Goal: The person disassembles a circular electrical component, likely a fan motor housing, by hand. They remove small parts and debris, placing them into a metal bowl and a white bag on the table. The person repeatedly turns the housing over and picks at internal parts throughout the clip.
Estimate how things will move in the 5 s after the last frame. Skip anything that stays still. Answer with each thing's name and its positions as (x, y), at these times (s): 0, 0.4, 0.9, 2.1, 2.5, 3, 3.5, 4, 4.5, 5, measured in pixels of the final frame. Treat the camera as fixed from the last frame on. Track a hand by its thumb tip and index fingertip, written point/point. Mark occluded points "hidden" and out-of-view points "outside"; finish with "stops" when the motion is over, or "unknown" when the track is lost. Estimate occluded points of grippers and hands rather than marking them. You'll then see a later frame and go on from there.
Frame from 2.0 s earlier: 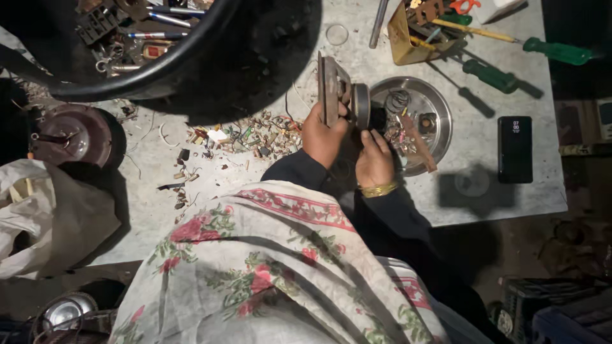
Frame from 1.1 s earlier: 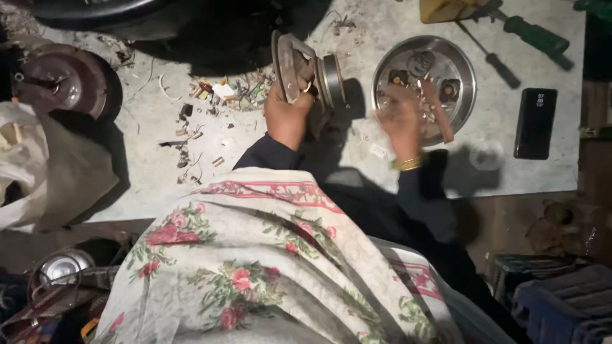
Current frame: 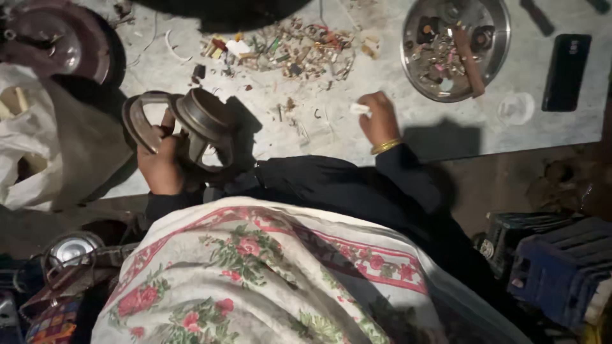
round metal speaker frame with magnet: (182, 126) (185, 135) (190, 135) (136, 121) (175, 131) (153, 175) (177, 177) (202, 145) (210, 132) (234, 134)
small white plastic piece: (360, 109) (337, 146) (365, 101) hidden hidden hidden hidden hidden hidden hidden
clear plastic strip: (320, 122) (317, 148) (348, 94) hidden hidden hidden hidden hidden hidden hidden
left hand: (175, 137)/(161, 131) (172, 145)/(155, 137) (172, 145)/(156, 139) (91, 103)/(70, 72) (149, 133)/(129, 106) (144, 200)/(125, 177) (177, 198)/(165, 194) (219, 161)/(211, 160) (251, 152)/(238, 142) (284, 168)/(270, 142)
right hand: (364, 116)/(362, 103) (341, 152)/(334, 138) (352, 104)/(364, 97) (393, 179)/(390, 178) (316, 153)/(307, 155) (231, 178)/(224, 169) (237, 148)/(225, 138) (338, 68)/(339, 49) (347, 93)/(341, 80) (321, 95)/(304, 92)

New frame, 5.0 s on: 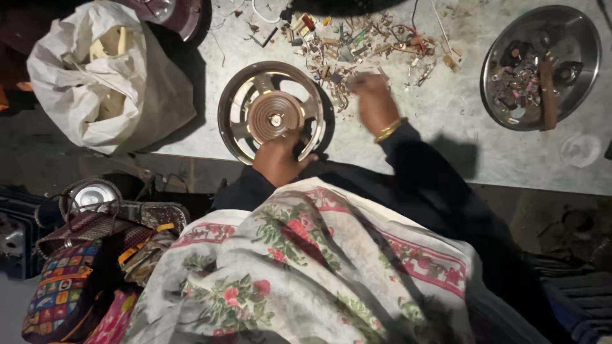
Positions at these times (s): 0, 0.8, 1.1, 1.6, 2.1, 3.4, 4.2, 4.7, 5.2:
round metal speaker frame with magnet: (273, 115) (276, 119) (276, 120) (344, 84) (339, 72) (312, 90) (302, 95) stops
left hand: (312, 158)/(305, 130) (242, 145)/(222, 126) (245, 145)/(228, 127) (304, 110)/(289, 80) (301, 85)/(295, 61) (281, 113)/(277, 94) (278, 116)/(277, 100) stops
right hand: (364, 95)/(348, 88) (383, 114)/(368, 98) (344, 123)/(346, 120) (387, 120)/(392, 94) (376, 98)/(379, 85) (385, 72)/(369, 48) (375, 65)/(363, 59) (356, 57)/(350, 53) (368, 71)/(353, 59)

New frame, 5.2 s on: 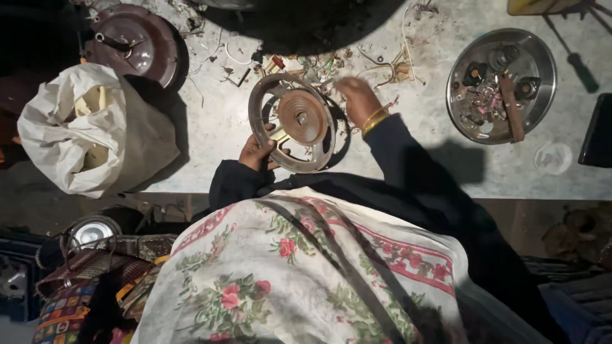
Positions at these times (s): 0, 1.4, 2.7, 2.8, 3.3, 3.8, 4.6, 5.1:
round metal speaker frame with magnet: (295, 120) (338, 71) (370, 82) (381, 97) (378, 99) (421, 58) (373, 106) (374, 55)
left hand: (272, 142)/(270, 127) (313, 75)/(311, 64) (255, 162)/(259, 154) (255, 163)/(260, 154) (259, 163)/(264, 154) (255, 161)/(261, 153) (257, 162)/(262, 155) (243, 155)/(246, 148)
right hand: (351, 91)/(335, 81) (371, 47)/(372, 42) (410, 68)/(406, 67) (424, 78)/(419, 77) (424, 86)/(421, 82) (458, 62)/(452, 63) (418, 96)/(414, 94) (418, 48)/(416, 46)

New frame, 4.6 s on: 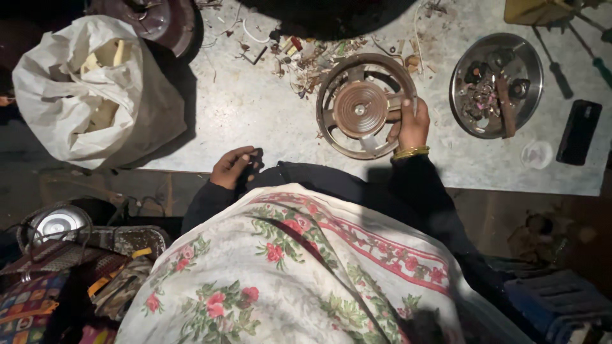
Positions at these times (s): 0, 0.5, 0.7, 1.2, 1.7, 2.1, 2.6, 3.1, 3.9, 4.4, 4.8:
round metal speaker frame with magnet: (364, 107) (368, 58) (363, 36) (368, 62) (378, 79) (372, 84) (319, 75) (284, 63) (369, 96) (354, 95) (343, 89)
left hand: (245, 156)/(251, 149) (232, 148)/(234, 142) (233, 148)/(236, 141) (248, 98)/(242, 86) (310, 73)/(309, 51) (285, 123)/(280, 101) (275, 148)/(254, 124) (278, 150)/(262, 130) (257, 20)/outside (296, 79)/(300, 67) (312, 105)/(306, 78)
right hand: (408, 100)/(403, 97) (409, 55)/(407, 53) (399, 32)/(402, 29) (399, 56)/(399, 49) (403, 71)/(401, 68) (407, 67)/(402, 73) (352, 50)/(348, 47) (316, 32)/(315, 45) (403, 84)/(400, 83) (363, 84)/(364, 64) (373, 90)/(379, 83)

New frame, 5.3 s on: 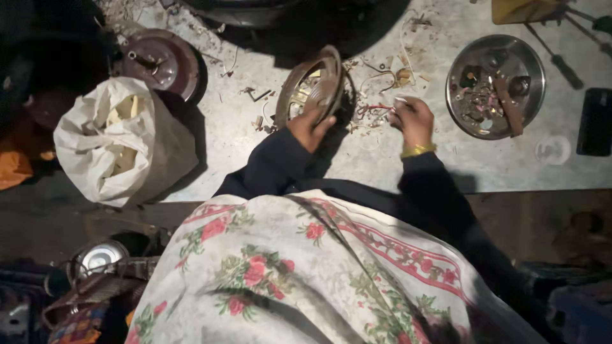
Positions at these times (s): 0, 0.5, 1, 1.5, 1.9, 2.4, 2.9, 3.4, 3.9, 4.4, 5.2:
round metal speaker frame with magnet: (311, 94) (297, 97) (292, 99) (292, 98) (288, 100) (275, 104) (279, 105) (283, 102) (283, 102) (294, 101) (306, 95)
small square metal component: hidden hidden hidden (332, 101) (331, 104) (397, 81) (428, 7) outside (416, 38) (450, 8) hidden
left hand: (331, 124)/(329, 114) (314, 130)/(313, 126) (311, 130)/(310, 121) (311, 130)/(310, 118) (305, 131)/(303, 120) (291, 135)/(289, 123) (297, 132)/(292, 126) (305, 129)/(302, 120) (305, 130)/(301, 119) (315, 140)/(317, 123) (317, 135)/(321, 123)
right hand: (398, 104)/(399, 98) (346, 104)/(338, 90) (335, 111)/(330, 102) (330, 107)/(335, 95) (328, 105)/(331, 96) (412, 78)/(411, 73) (444, 8)/(427, 5) (419, 1)/outside (440, 40)/(421, 36) (476, 18)/(460, 10) (404, 90)/(397, 77)

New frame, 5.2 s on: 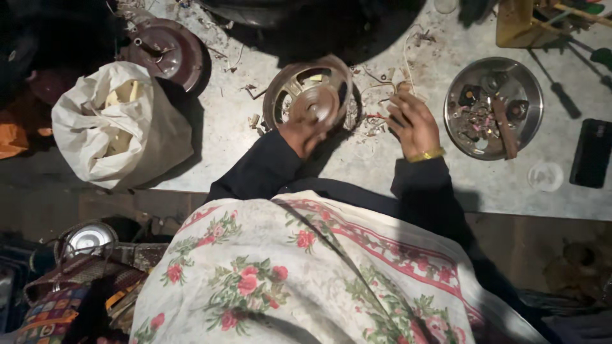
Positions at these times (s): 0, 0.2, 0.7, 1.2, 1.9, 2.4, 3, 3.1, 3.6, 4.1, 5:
round metal speaker frame with magnet: (310, 98) (308, 93) (330, 112) (350, 134) (346, 133) (346, 123) (347, 123) (347, 124) (358, 120) (352, 134) (339, 133)
left hand: (316, 139)/(322, 127) (293, 106)/(296, 104) (297, 133)/(304, 137) (340, 164)/(343, 137) (335, 139)/(341, 134) (337, 121)/(345, 117) (337, 109)/(346, 101) (338, 109)/(346, 102) (351, 108)/(357, 101) (340, 122)/(349, 115) (320, 116)/(320, 99)
right hand: (406, 104)/(401, 90) (427, 117)/(424, 99) (371, 121)/(347, 116) (388, 127)/(372, 127) (382, 114)/(366, 117) (361, 120)/(364, 116) (364, 110)/(369, 98) (363, 109)/(365, 100) (382, 114)/(378, 103) (384, 135)/(381, 125) (381, 120)/(374, 110)

